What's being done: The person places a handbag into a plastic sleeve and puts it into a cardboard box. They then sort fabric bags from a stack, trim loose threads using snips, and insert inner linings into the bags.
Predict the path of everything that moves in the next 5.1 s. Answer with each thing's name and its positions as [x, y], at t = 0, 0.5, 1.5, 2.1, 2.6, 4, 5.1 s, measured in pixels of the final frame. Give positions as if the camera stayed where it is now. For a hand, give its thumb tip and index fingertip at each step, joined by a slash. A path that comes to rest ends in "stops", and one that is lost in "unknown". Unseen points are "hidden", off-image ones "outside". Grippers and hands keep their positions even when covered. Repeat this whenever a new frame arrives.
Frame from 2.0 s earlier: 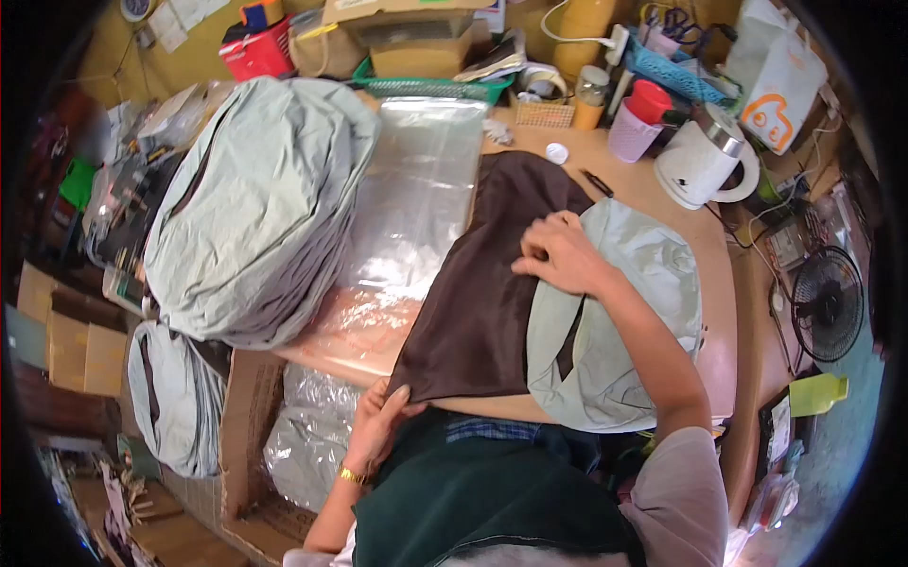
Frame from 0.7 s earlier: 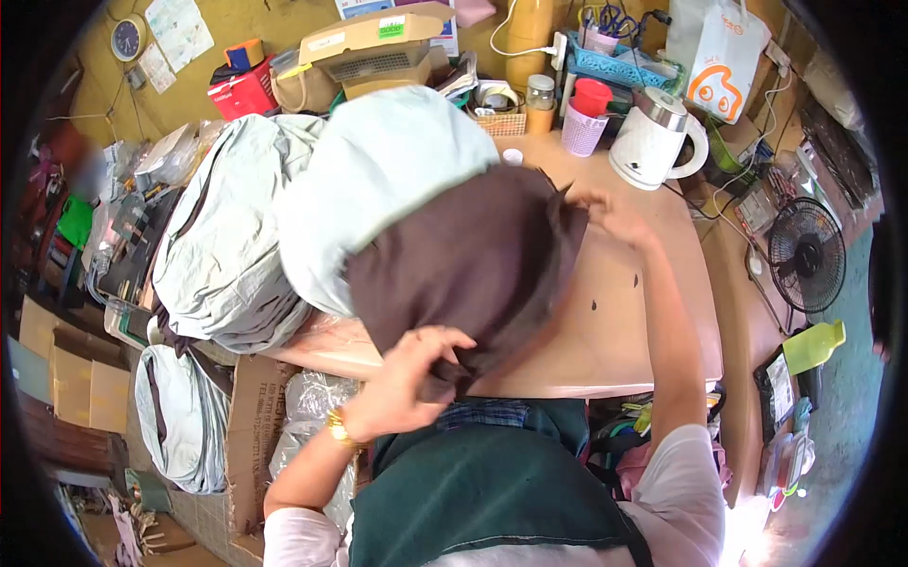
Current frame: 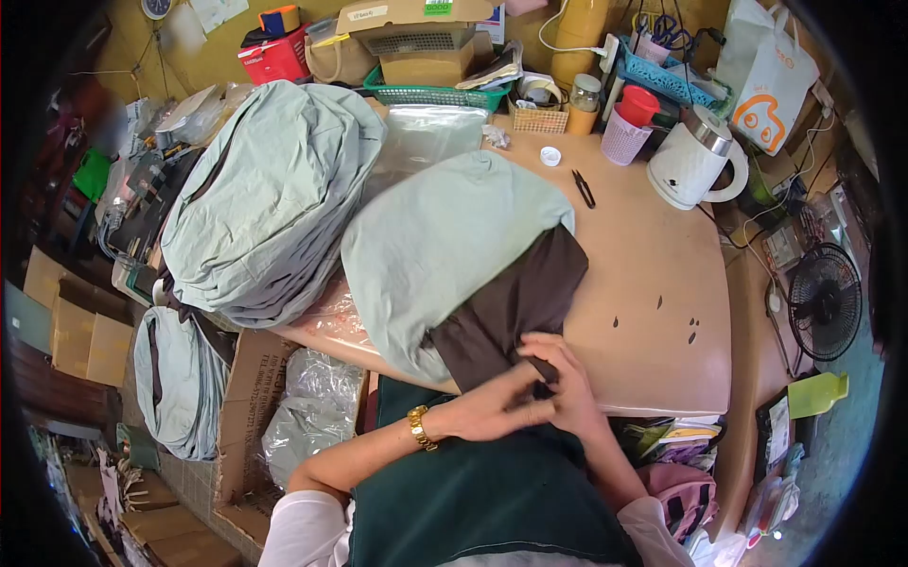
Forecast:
pale green fabric bag with brown lining: [461, 262] [459, 286] [460, 292] [467, 283] [510, 245] [529, 146] [463, 248]
left hand: [542, 405]/[544, 385] [382, 321]/[381, 301] [326, 353]/[311, 328] [473, 311]/[468, 296] [555, 374]/[553, 363] [333, 259]/[348, 182] [360, 353]/[356, 348]
right hand: [530, 378]/[533, 354] [547, 383]/[563, 382] [584, 368]/[587, 352] [584, 387]/[596, 368] [547, 362]/[558, 325] [644, 188]/[680, 146] [493, 336]/[503, 294]

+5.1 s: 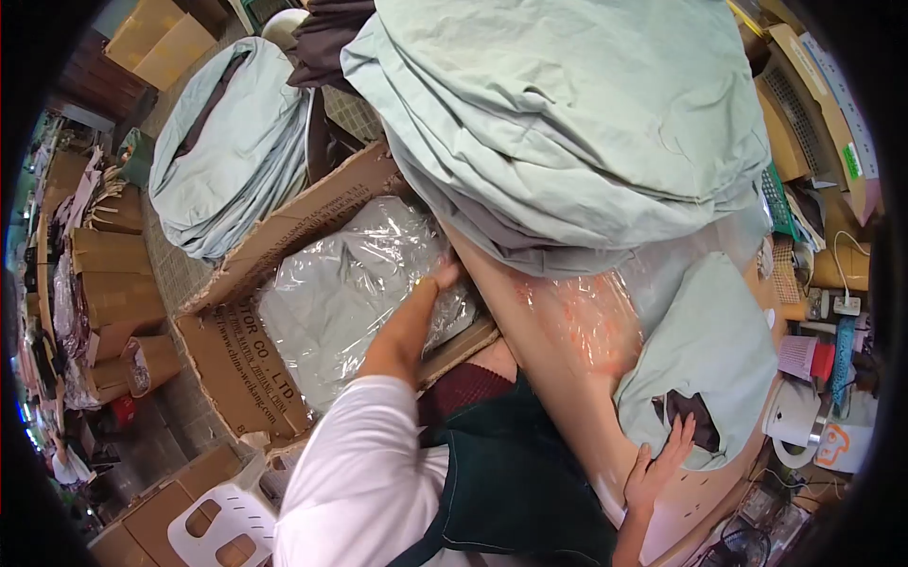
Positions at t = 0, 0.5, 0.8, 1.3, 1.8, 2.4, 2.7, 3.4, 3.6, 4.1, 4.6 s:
pale green fabric bag with brown lining: [702, 361] [702, 361] [702, 361] [702, 361] [702, 361] [702, 361] [708, 362] [772, 453] [717, 429] [694, 405] [694, 426]
left hand: [463, 264]/[459, 250] [436, 290]/[429, 248] [437, 294]/[431, 271] [318, 339]/[310, 348] [340, 355]/[302, 334] [443, 311]/[442, 272] [448, 326]/[430, 325] [715, 494]/[749, 447] [675, 461]/[694, 422] [704, 402]/[715, 377] [660, 459]/[672, 438]
right hand: [646, 441]/[679, 415] [648, 441]/[681, 415] [646, 442]/[677, 417] [649, 440]/[678, 417] [645, 440]/[678, 416] [646, 440]/[678, 416] [645, 446]/[679, 420] [748, 503]/[765, 507] [690, 483]/[708, 471] [610, 479]/[639, 461] [608, 484]/[633, 469]

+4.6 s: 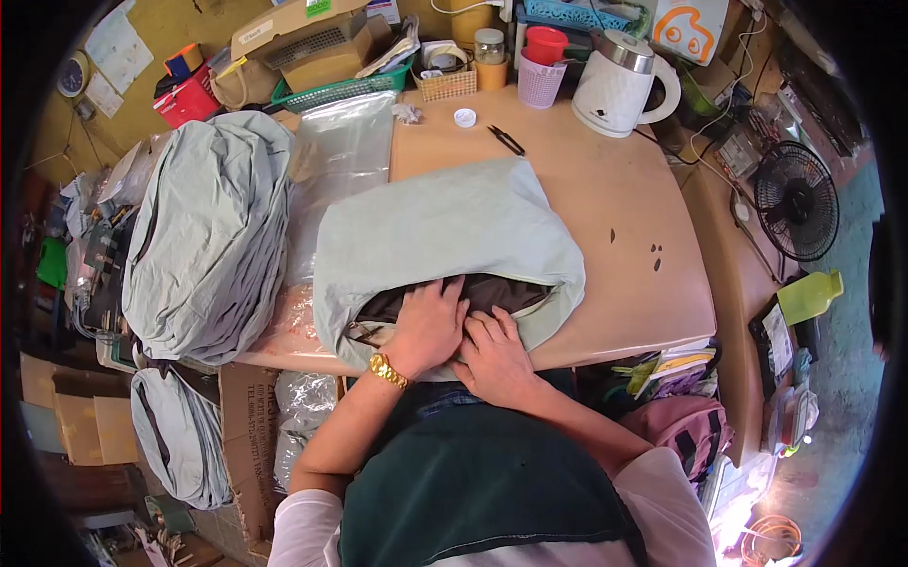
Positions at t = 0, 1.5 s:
right hand: [455, 366]/[459, 335] [475, 302]/[493, 264]

